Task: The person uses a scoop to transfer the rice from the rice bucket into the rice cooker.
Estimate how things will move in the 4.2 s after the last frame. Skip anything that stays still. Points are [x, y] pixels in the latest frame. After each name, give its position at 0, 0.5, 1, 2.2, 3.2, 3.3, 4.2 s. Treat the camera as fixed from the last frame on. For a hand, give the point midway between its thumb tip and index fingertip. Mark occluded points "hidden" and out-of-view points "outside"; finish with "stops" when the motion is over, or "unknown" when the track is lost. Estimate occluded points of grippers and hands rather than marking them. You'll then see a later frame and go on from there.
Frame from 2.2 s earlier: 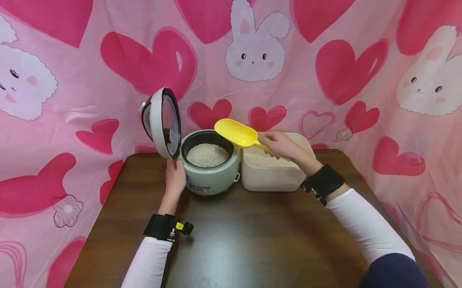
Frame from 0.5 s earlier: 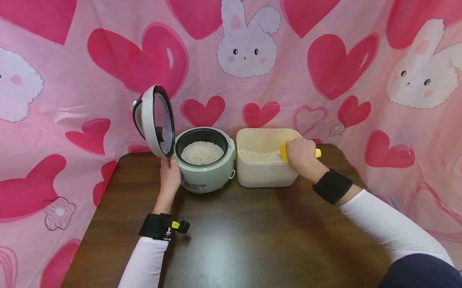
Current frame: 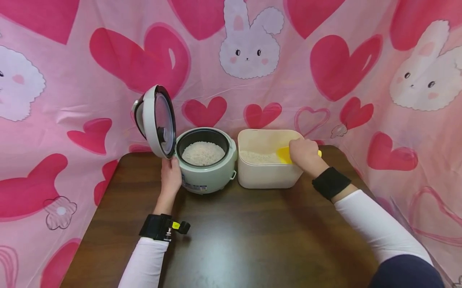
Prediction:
yellow plastic scoop: [285, 155] [282, 156] [273, 157] [264, 154] [273, 139] [273, 139] [243, 135]
right hand: [296, 153] [292, 156] [282, 157] [278, 155] [295, 145] [295, 146] [261, 138]

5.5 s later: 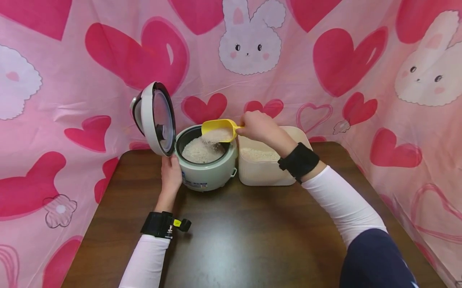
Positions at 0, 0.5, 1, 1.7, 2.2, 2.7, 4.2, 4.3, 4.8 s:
yellow plastic scoop: [222, 130] [218, 128] [220, 125] [235, 133] [272, 138] [286, 147] [264, 153] [264, 152] [276, 144]
right hand: [241, 133] [234, 131] [234, 128] [254, 138] [291, 143] [302, 149] [276, 154] [278, 152] [294, 146]

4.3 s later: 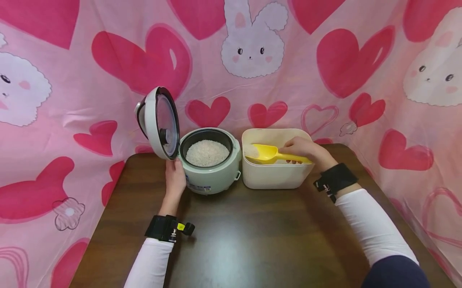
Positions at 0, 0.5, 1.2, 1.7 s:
yellow plastic scoop: [268, 154] [280, 146] [255, 140] [229, 141]
right hand: [282, 155] [299, 149] [275, 146] [249, 142]

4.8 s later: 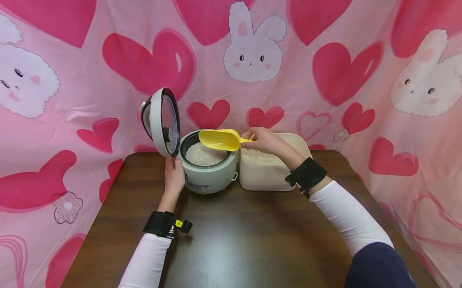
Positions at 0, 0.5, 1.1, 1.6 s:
yellow plastic scoop: [225, 140] [240, 155] [258, 199] [268, 204]
right hand: [244, 144] [260, 163] [279, 209] [284, 225]

